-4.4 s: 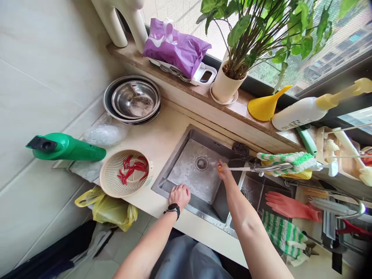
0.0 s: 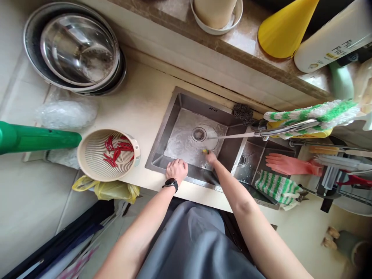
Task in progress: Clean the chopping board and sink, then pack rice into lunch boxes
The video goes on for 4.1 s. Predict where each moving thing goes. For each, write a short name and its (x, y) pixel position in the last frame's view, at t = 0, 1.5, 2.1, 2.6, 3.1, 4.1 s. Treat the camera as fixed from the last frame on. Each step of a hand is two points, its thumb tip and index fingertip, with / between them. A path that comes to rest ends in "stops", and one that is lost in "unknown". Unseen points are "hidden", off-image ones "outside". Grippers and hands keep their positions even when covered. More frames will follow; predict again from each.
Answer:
yellow and green sponge: (205, 152) (218, 134) (217, 134) (220, 137) (217, 144) hidden
right hand: (202, 152)/(203, 152) (221, 129)/(218, 129) (221, 129)/(219, 130) (222, 124)/(221, 131) (217, 135)/(218, 137) unknown

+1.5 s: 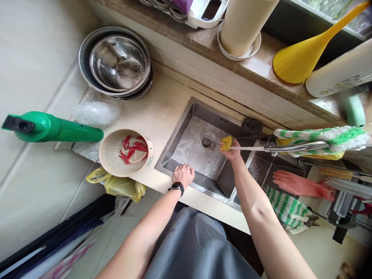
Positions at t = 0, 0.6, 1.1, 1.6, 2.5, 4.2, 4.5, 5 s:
yellow and green sponge: (226, 143) (225, 144) (228, 146) (224, 153) hidden (226, 139) (222, 145) (223, 160)
right hand: (230, 139)/(226, 139) (229, 139)/(228, 140) (231, 135)/(230, 141) (225, 145)/(226, 146) unknown

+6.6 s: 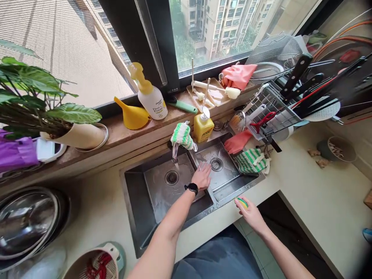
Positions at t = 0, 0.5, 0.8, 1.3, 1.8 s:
yellow and green sponge: (242, 203) (194, 197) (176, 210) (177, 225) (179, 222)
right hand: (235, 200)/(235, 203) (194, 203)/(191, 193) (186, 173)/(187, 161) (184, 193)/(179, 183) (180, 204)/(178, 190)

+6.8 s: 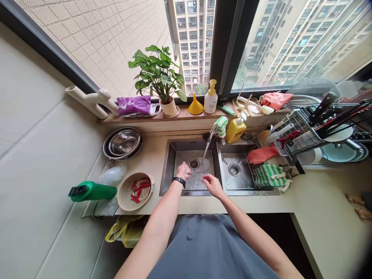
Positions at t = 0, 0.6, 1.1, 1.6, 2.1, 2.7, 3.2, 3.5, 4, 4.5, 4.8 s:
yellow and green sponge: hidden (187, 168) (184, 168) (186, 169) (195, 159) (200, 158) (203, 158) (205, 158) (201, 158) (198, 157) (195, 156)
right hand: (204, 180)/(202, 179) (205, 179)/(204, 178) (205, 176)/(204, 176) (204, 163)/(204, 164) (203, 147)/(199, 152) (203, 148)/(202, 152) (201, 151)/(200, 154) (201, 157)/(202, 157) (209, 156)/(208, 161) (202, 157)/(205, 160) (195, 153)/(197, 151)

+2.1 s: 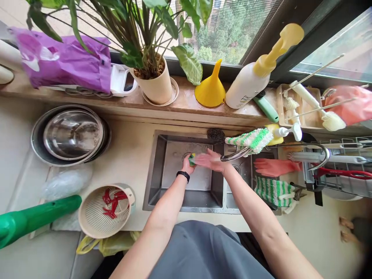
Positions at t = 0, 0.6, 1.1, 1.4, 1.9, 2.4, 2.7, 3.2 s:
yellow and green sponge: (192, 160) (199, 160) (203, 163) (206, 164) (202, 166) (199, 168) (196, 170) (193, 87)
left hand: (191, 153)/(193, 155) (200, 152)/(202, 156) (203, 153)/(206, 156) unknown
right hand: (206, 149)/(200, 156) (207, 152)/(204, 158) (203, 157)/(201, 158) (201, 162)/(202, 161) (212, 161)/(210, 169) (204, 165)/(207, 171) (197, 168)/(198, 160) (207, 169)/(208, 169)

